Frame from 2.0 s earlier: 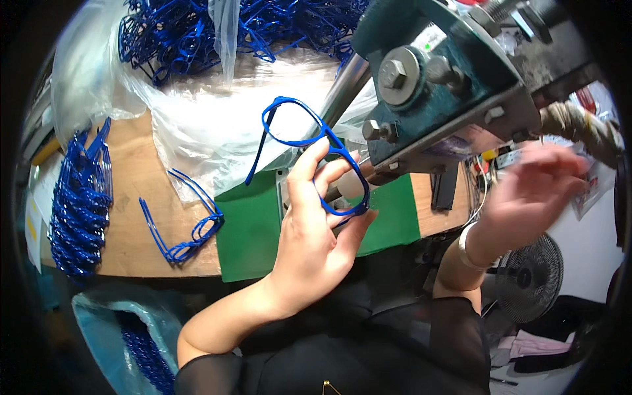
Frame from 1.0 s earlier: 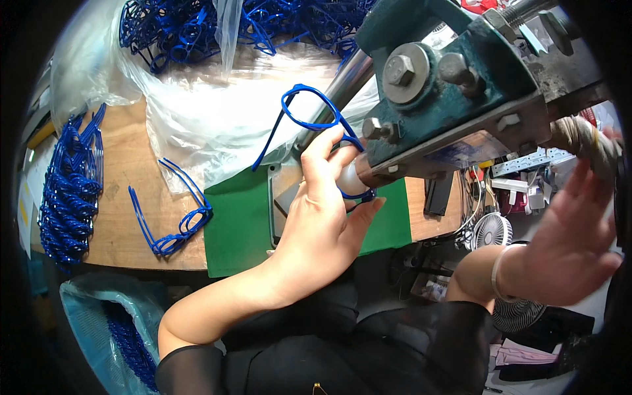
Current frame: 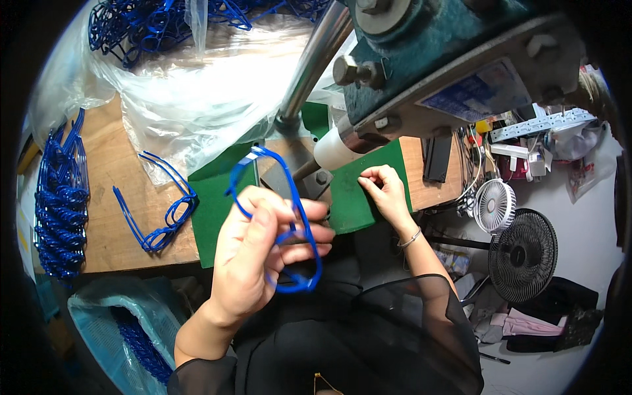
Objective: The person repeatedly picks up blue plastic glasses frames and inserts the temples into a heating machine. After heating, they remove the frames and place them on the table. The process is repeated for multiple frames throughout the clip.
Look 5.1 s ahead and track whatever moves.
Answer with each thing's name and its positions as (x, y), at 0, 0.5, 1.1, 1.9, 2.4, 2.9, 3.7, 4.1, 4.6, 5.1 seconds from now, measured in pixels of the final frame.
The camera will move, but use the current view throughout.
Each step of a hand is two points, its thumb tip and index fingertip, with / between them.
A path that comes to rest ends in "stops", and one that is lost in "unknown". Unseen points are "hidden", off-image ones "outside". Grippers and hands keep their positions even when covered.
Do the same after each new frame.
blue plastic glasses frame: (284, 219) (310, 243) (315, 253) (316, 258) (323, 206) (338, 203) (330, 204) (296, 211) (172, 204) (175, 219)
left hand: (269, 207)/(281, 208) (327, 266)/(327, 220) (329, 278)/(334, 238) (334, 292)/(336, 244) (347, 203)/(329, 152) (361, 176)/(333, 141) (356, 180)/(328, 138) (319, 189)/(306, 149) (192, 202)/(183, 190) (154, 54)/(148, 46)
right hand: (363, 180)/(366, 177) (345, 212)/(353, 204) (336, 245)/(340, 235) (335, 251)/(337, 238) (374, 189)/(375, 185) unknown

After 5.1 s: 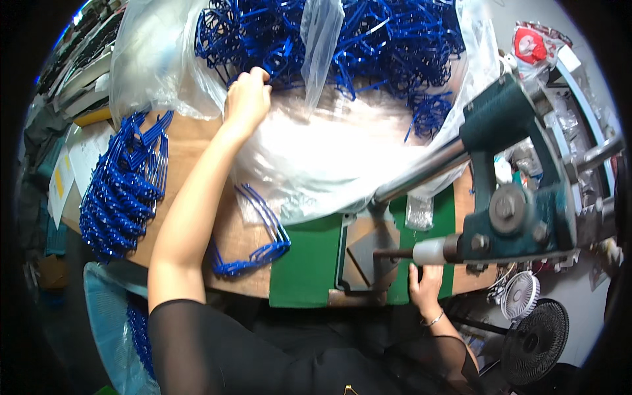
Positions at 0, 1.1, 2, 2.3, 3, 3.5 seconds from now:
blue plastic glasses frame: hidden (322, 211) (371, 261) (373, 262) (374, 265) (366, 258)
left hand: (266, 94)/(261, 83) (306, 239)/(305, 222) (387, 313)/(375, 256) (385, 315)/(375, 258) (387, 319)/(375, 262) (385, 312)/(363, 250)
right hand: (411, 268)/(420, 252) (427, 255)/(432, 249) (417, 267)/(419, 266) (389, 309)/(398, 302) (387, 320)/(396, 311) (416, 258)/(417, 257)

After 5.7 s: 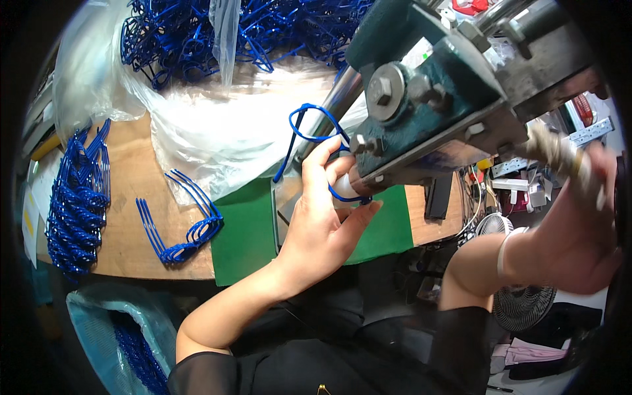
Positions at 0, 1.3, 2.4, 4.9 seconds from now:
blue plastic glasses frame: (331, 150) (269, 202) (311, 276) (342, 234)
cloth-wrapped press lever: (576, 166) (573, 153) hidden (536, 224)
left hand: (377, 203)/(340, 148) (305, 245)/(275, 196) (326, 275)/(326, 241) (369, 214)/(341, 177)

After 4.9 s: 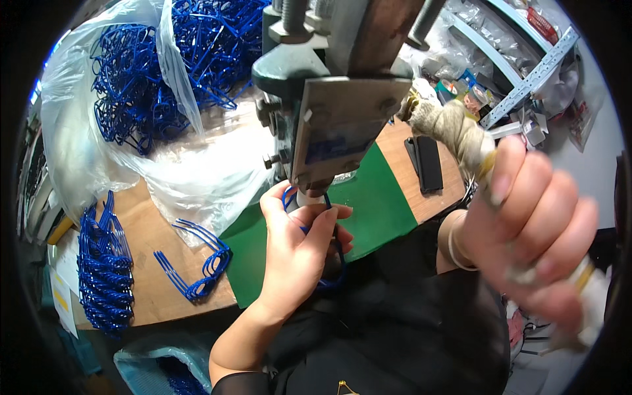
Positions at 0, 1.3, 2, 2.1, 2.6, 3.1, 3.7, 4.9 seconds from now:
blue plastic glasses frame: (316, 235) (202, 271) (207, 282) stops
blue plastic glasses frame: hidden hidden hidden (157, 151) (197, 215) (241, 228) (271, 227) (280, 234)
cloth-wrapped press lever: (489, 168) hidden (515, 55) stops
left hand: (332, 211)/(301, 186) (229, 254)/(208, 238) (150, 123)/(147, 101) (141, 148)/(141, 107) (189, 239)/(194, 232) (292, 272)/(237, 219) (311, 268)/(273, 222) (319, 282)/(275, 229)
right hand: (561, 332)/(552, 266) (354, 222)/(353, 208) (352, 223)/(351, 206) (352, 222)/(352, 201) (365, 209)/(367, 203) (352, 220)/(356, 218) (313, 264)/(317, 256) (322, 276)/(324, 266)

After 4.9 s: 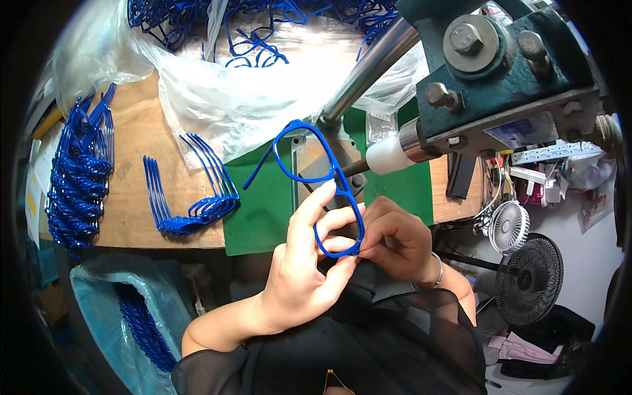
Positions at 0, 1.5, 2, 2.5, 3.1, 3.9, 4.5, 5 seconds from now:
blue plastic glasses frame: (324, 188) (364, 108) (360, 105) (288, 180) (340, 233) (343, 267) (348, 269) (351, 240)
left hand: (348, 259)/(324, 180) (410, 170)/(379, 116) (396, 176)/(367, 110) (349, 252)/(285, 160) (344, 222)/(337, 220) (358, 280)/(360, 240) (364, 287)/(365, 245) (373, 242)/(360, 189)

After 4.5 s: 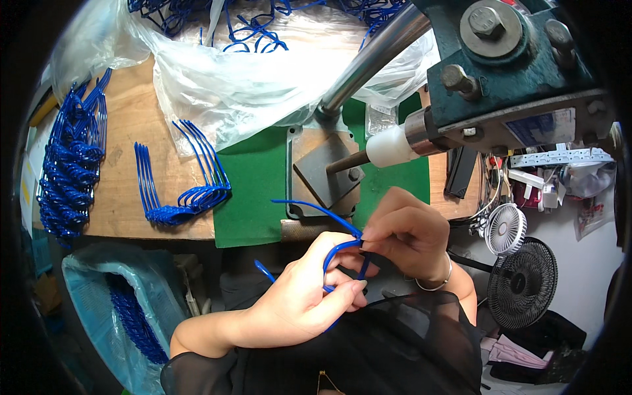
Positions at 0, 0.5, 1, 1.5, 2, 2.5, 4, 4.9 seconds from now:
blue plastic glasses frame: (343, 267) (347, 236) (378, 193) (380, 197) (336, 203) (213, 180) hidden hidden
blue plastic glasses frame: (254, 36) (254, 36) (254, 36) (254, 36) (254, 36) (254, 36) (254, 36) (255, 5)
left hand: (358, 286)/(361, 242) (371, 239)/(360, 183) (411, 174)/(387, 136) (412, 176)/(382, 131) (368, 186)/(350, 147) (236, 191)/(228, 167) (195, 81)/(200, 56) (232, 6)/(242, 15)
right hand: (363, 248)/(371, 235) (410, 201)/(412, 194) unknown

